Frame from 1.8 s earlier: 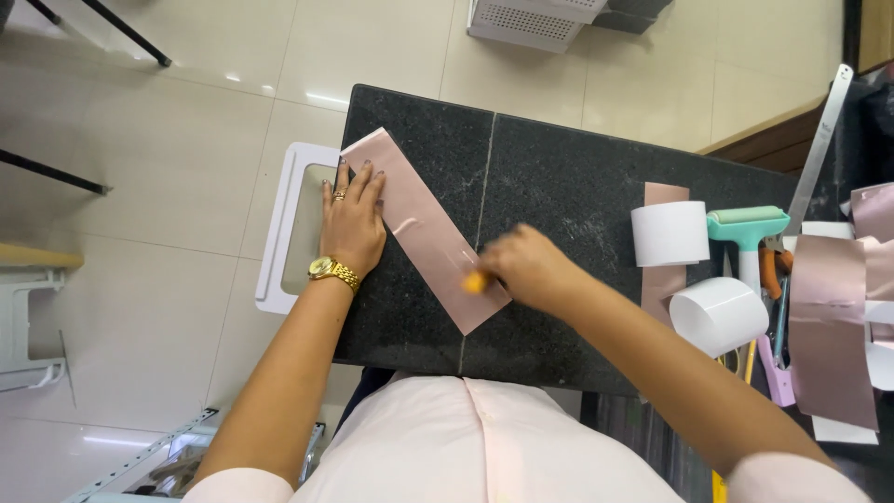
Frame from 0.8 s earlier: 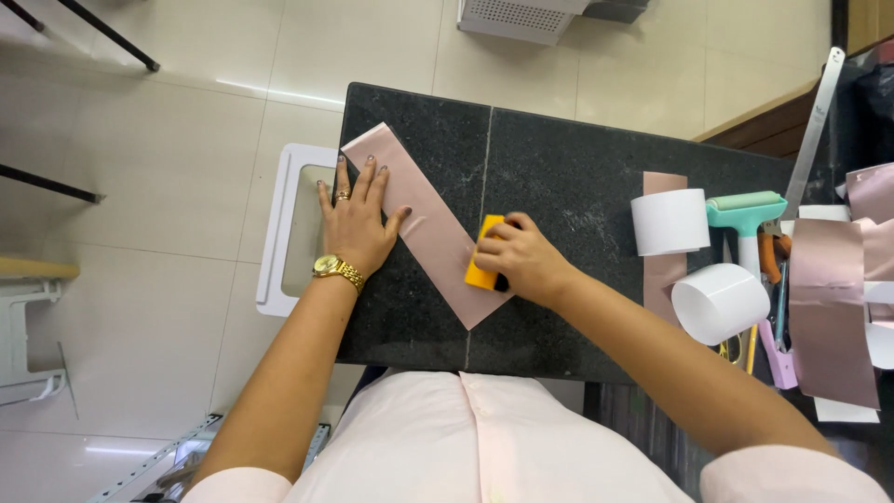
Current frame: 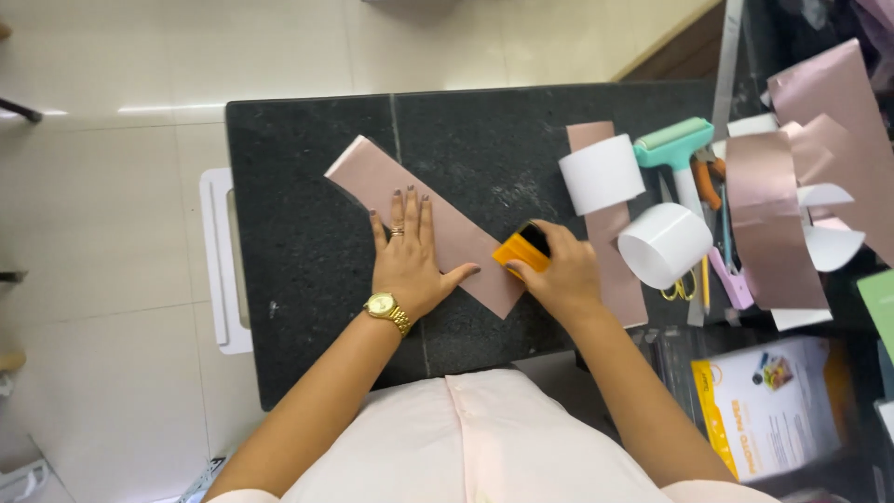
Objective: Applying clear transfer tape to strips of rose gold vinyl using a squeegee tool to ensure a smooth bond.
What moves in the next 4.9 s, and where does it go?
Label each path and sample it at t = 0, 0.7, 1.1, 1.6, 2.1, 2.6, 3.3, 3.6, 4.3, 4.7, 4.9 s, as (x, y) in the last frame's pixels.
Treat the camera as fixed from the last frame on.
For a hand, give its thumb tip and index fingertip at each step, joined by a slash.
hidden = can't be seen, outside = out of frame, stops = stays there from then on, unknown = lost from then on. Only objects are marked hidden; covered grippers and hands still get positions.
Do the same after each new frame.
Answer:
orange squeegee with black edge: (524, 251) (509, 207) (516, 232) (517, 223) (509, 232) (499, 215) (489, 201) (510, 231) (482, 242) (510, 258) (523, 268)
right hand: (511, 262)/(533, 222) (494, 216)/(520, 180) (502, 243)/(526, 204) (508, 233)/(524, 192) (501, 241)/(517, 209) (494, 229)/(503, 199) (484, 211)/(497, 180) (499, 242)/(519, 203) (484, 252)/(457, 215) (510, 273)/(489, 237) (519, 282)/(503, 243)

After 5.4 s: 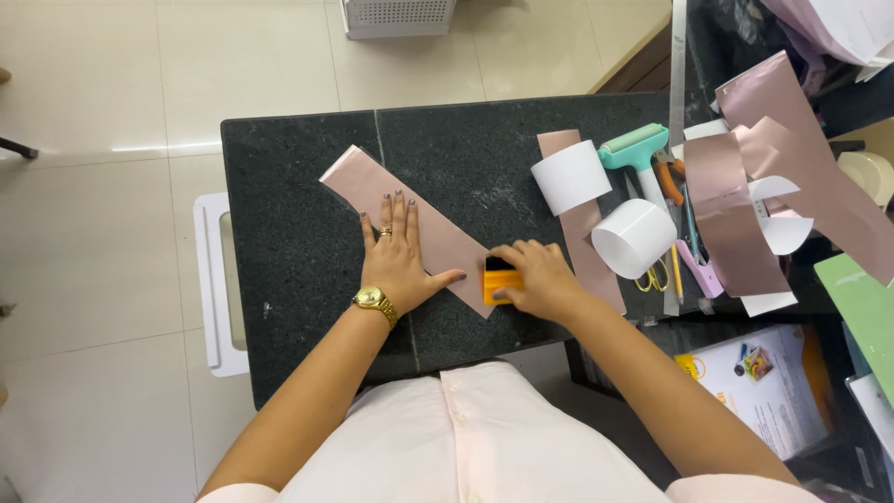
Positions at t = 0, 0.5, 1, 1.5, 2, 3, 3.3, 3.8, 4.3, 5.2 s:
orange squeegee with black edge: (503, 282) (503, 248) (494, 258) (503, 257) (472, 246) (494, 271) (483, 304) (431, 206) (420, 190) (416, 181)
rose gold vinyl strip with white underside: (423, 231) (423, 231) (423, 231) (423, 231) (423, 231) (442, 244) (432, 230) stops
left hand: (467, 275)/(412, 206) (446, 249)/(413, 205) (446, 249)/(414, 205) (462, 271)/(415, 207) (463, 275)/(416, 206) (436, 284)/(457, 227) (446, 322)/(409, 245) (449, 327)/(410, 252) stops
right hand: (497, 294)/(491, 254) (488, 260)/(514, 222) (476, 268)/(506, 232) (488, 261)/(522, 231) (458, 257)/(490, 224) (481, 278)/(505, 240) (474, 323)/(488, 272) (427, 224)/(430, 177) (412, 211)/(414, 166) (412, 202)/(423, 155)

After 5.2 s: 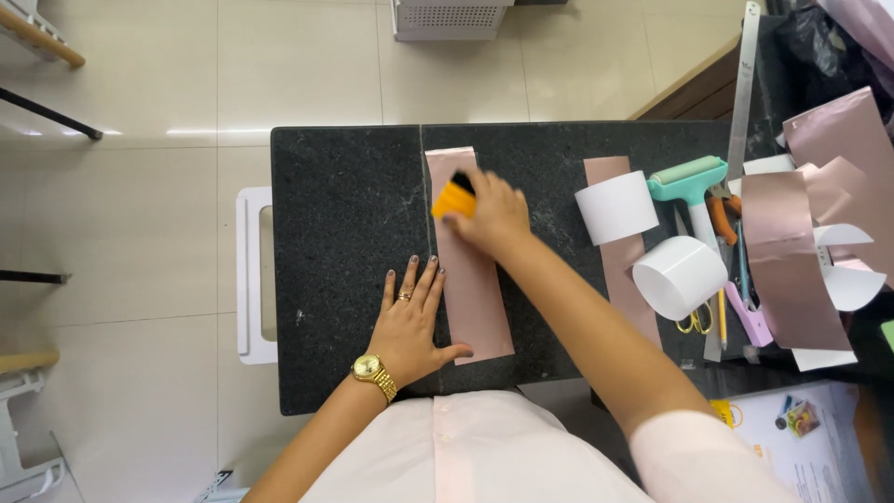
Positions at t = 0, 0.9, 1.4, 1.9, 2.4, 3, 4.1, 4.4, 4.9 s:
orange squeegee with black edge: (455, 198) (495, 296) (453, 144) (486, 322) (482, 322) (479, 320) (501, 320) (503, 345) (470, 218)
left hand: (475, 354)/(443, 273) (477, 364)/(446, 276) (472, 363)/(442, 274) (469, 369)/(444, 274) (471, 373)/(444, 275) (474, 362)/(444, 277) (476, 382)/(446, 279) (481, 368)/(446, 279) (478, 364)/(447, 269)
right hand: (449, 219)/(465, 173) (485, 316)/(493, 265) (448, 164)/(470, 117) (479, 342)/(488, 288) (478, 343)/(477, 291) (474, 333)/(470, 293) (494, 329)/(505, 285) (496, 360)/(495, 311) (466, 238)/(465, 193)

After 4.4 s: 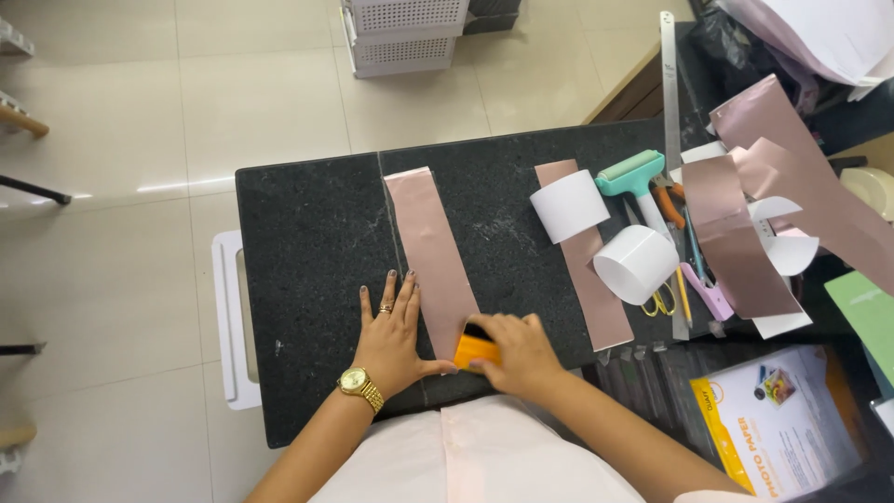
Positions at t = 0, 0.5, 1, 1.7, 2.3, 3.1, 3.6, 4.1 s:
orange squeegee with black edge: (478, 348) (433, 233) (430, 147) (545, 313) (549, 315) (557, 320) stops
rose gold vinyl strip with white underside: (434, 267) (434, 267) (434, 267) (440, 222) (477, 86) (435, 254) stops
left hand: (459, 373)/(417, 292) (458, 371)/(415, 282) (453, 367)/(415, 286) (420, 155)/(412, 132) (395, 208)/(414, 205) (395, 366)/(381, 330) (406, 349)/(407, 349) (407, 346)/(408, 348)
right hand: (475, 365)/(467, 317) (433, 251)/(426, 209) (430, 157)/(441, 120) (545, 326)/(551, 297) (539, 329)/(554, 296) (403, 361)/(408, 344) (410, 361)/(410, 352) (415, 354)/(411, 350)

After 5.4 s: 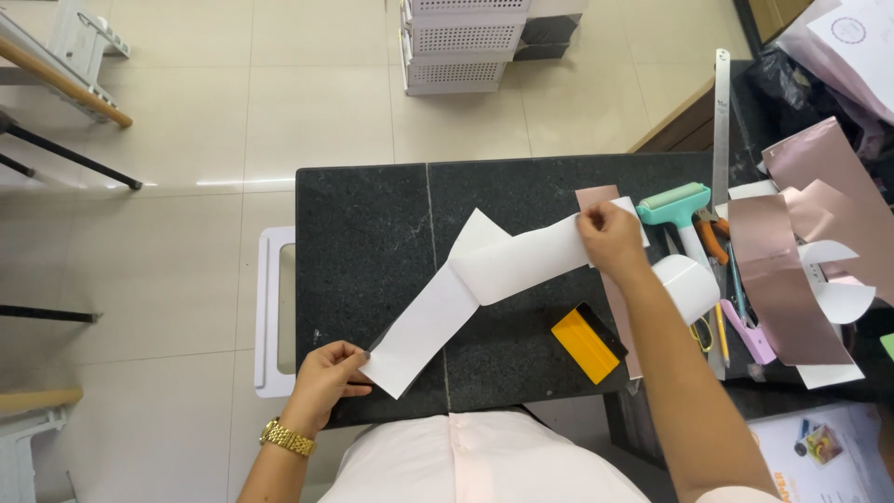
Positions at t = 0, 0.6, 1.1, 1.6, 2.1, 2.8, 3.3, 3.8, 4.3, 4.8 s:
rose gold vinyl strip with white underside: (434, 307) (444, 313) (442, 315) (447, 313) (451, 311) (471, 298) (502, 285) (497, 287) (483, 297) (475, 292)
white backing paper strip: (528, 260) (621, 219) (656, 135) (390, 159) (430, 216) stops
left hand: (368, 354)/(366, 363) (357, 347)/(356, 356) (353, 348)/(359, 350) (355, 342)/(360, 343) (357, 344)/(357, 336) (388, 338)/(384, 331) (433, 349)/(431, 352) (430, 353)/(430, 354) (412, 351)/(414, 343) (402, 332)/(405, 331)
right hand: (582, 217)/(577, 225) (729, 153)/(727, 155) (726, 62)/(722, 60) (494, 59)/(487, 61) (531, 160)/(524, 164) (487, 318)/(482, 313) (427, 363)/(438, 364) (434, 373)/(437, 374) (491, 362)/(481, 357) (547, 344)/(539, 338)

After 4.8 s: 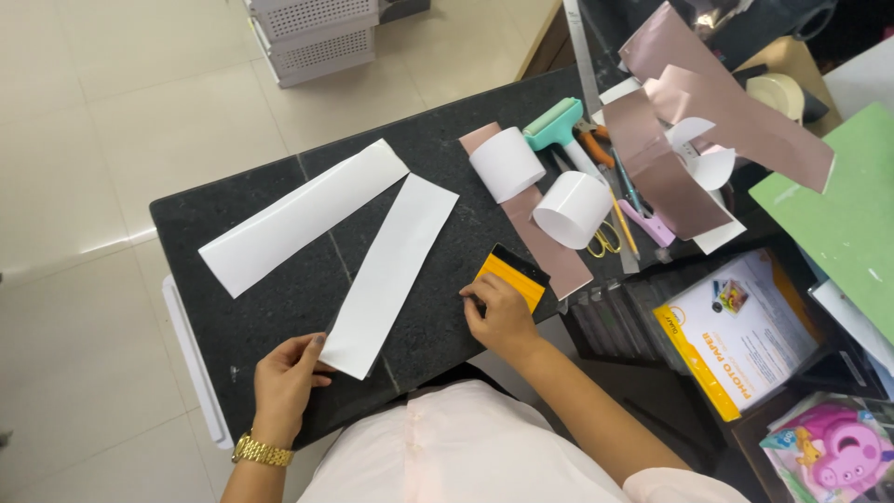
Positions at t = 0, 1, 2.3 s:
rose gold vinyl strip with white underside: (391, 272) (362, 289) (358, 286)
yellow pencil: (624, 226) (619, 212) (626, 147)
left hand: (321, 339)/(327, 336) (291, 341)/(290, 339) (363, 381)/(350, 364)
right hand: (470, 299)/(461, 296) (624, 234)/(628, 244) (622, 176)/(623, 196)

